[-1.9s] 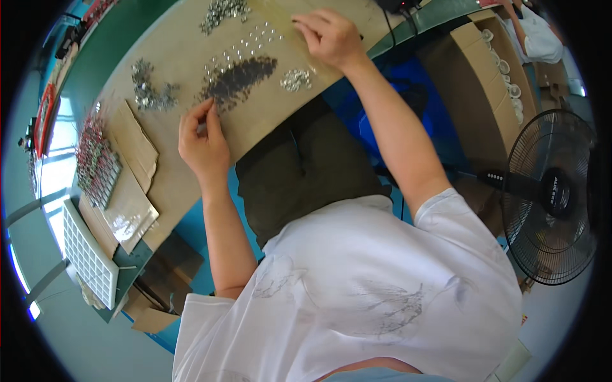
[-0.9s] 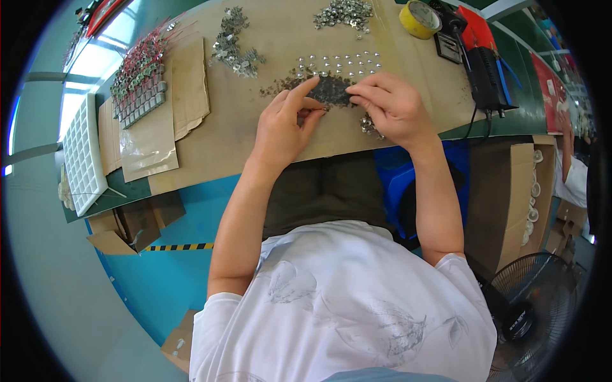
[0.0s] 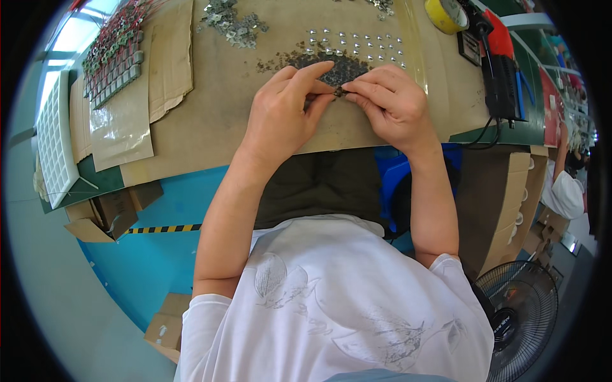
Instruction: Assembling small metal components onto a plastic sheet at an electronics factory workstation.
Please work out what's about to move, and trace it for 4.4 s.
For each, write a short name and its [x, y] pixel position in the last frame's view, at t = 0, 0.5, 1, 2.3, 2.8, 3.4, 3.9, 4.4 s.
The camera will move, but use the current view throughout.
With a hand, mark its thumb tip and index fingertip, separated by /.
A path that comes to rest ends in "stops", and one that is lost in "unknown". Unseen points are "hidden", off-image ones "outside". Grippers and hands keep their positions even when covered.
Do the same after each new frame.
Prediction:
black pen-like tool: hidden hidden [375, 89] [358, 78] [369, 70] hidden hidden hidden
small silver metal clip: [340, 92] [340, 92] [339, 93] [329, 65] [319, 64] stops
left hand: [327, 95]/[331, 66] [329, 95]/[331, 68] [329, 93]/[333, 69] [305, 67]/[291, 48] [308, 74]/[297, 54] [337, 90]/[339, 67] stops
right hand: [353, 97]/[351, 86] [353, 97]/[353, 87] [353, 99]/[347, 88] [340, 79]/[335, 62] [342, 78]/[339, 55] [361, 94]/[360, 82] unknown

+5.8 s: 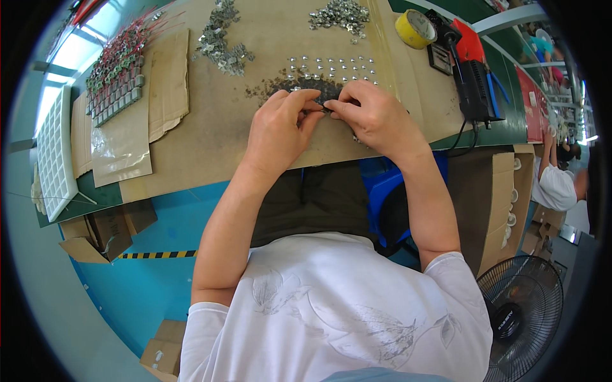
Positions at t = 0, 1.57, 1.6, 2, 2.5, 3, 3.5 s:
black pen-like tool: [353, 101] [340, 103] [341, 102] [341, 89] [375, 120] [372, 111] [385, 111]
small silver metal clip: [325, 109] [312, 96] [312, 95] [309, 88] [320, 88] stops
left hand: [317, 112]/[315, 92] [302, 99]/[296, 77] [302, 100]/[296, 77] [303, 97]/[295, 81] [306, 101]/[301, 89] [332, 120]/[334, 100] [334, 115]/[339, 106]
right hand: [339, 112]/[335, 108] [319, 103]/[314, 91] [319, 103]/[315, 92] [325, 91]/[324, 80] [358, 130]/[355, 119] [349, 121]/[351, 113] [364, 115]/[364, 110]

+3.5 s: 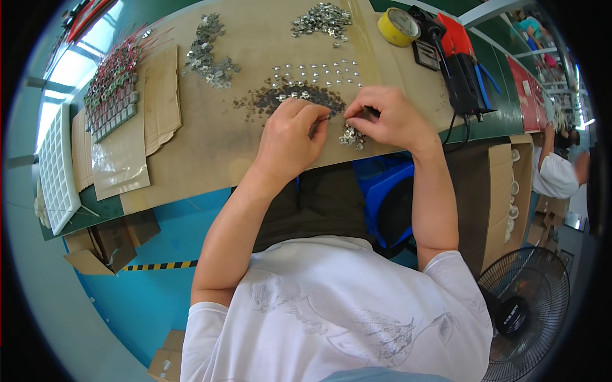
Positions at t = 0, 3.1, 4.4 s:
small silver metal clip: [346, 123] [331, 114] [329, 114]

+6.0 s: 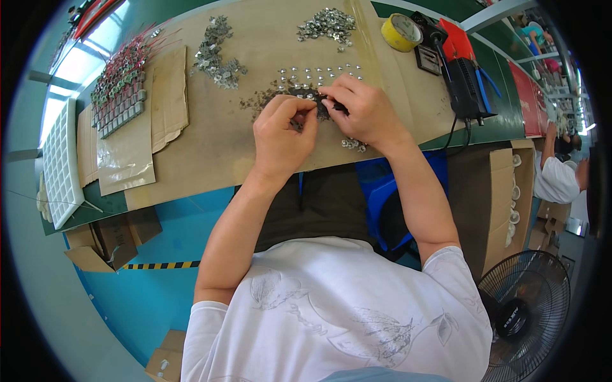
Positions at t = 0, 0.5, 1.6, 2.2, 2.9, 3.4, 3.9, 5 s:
black pen-like tool: [340, 107] [364, 111] hidden hidden hidden hidden [357, 100] hidden
small silver metal clip: hidden hidden [331, 118] [331, 119] [331, 119] [332, 118] [333, 95] [333, 97]
left hand: [310, 110]/[310, 104] [322, 120]/[324, 113] [323, 122]/[324, 112] [324, 121]/[325, 114] [324, 124]/[326, 119] [327, 123]/[328, 118] [327, 122]/[326, 119] [325, 122]/[326, 112]
right hand: [328, 103]/[326, 93] [345, 114]/[340, 104] [340, 124]/[339, 115] [339, 123]/[339, 118] [338, 122]/[334, 117] [340, 122]/[334, 116] [349, 104]/[338, 92] [341, 123]/[342, 115]

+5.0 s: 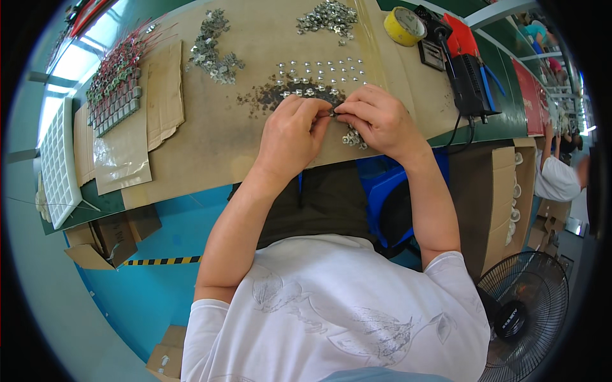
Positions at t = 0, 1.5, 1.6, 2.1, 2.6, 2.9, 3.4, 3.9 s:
black pen-like tool: hidden [413, 113] [412, 113] [412, 114] [412, 114] [425, 121] [425, 123] hidden
small silver metal clip: [333, 113] [332, 114] [332, 116] [337, 109] [343, 102] [346, 98] [344, 91] [356, 97]
right hand: [342, 118]/[343, 110] [341, 116]/[343, 114] [341, 117]/[341, 114] [337, 119]/[334, 114] [342, 117]/[340, 114] [352, 103]/[349, 97] [360, 103]/[353, 91] [365, 103]/[363, 93]

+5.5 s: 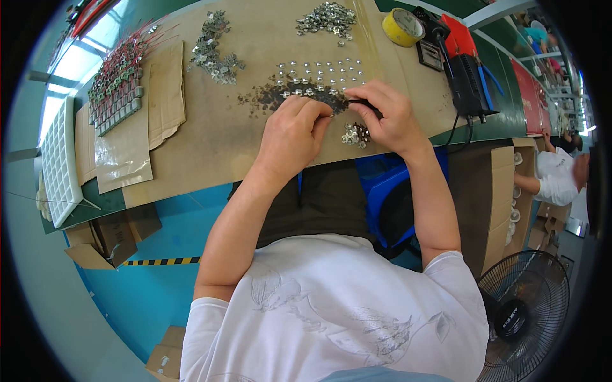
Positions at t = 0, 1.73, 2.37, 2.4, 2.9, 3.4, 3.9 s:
black pen-like tool: [370, 106] [405, 106] [409, 109] [408, 106] [405, 100] [409, 108] [357, 112]
right hand: [354, 103]/[352, 95] [346, 117]/[345, 110] [347, 117]/[342, 111] [347, 116]/[342, 111] [348, 117]/[339, 111] [340, 118]/[337, 113] [341, 120]/[336, 106]

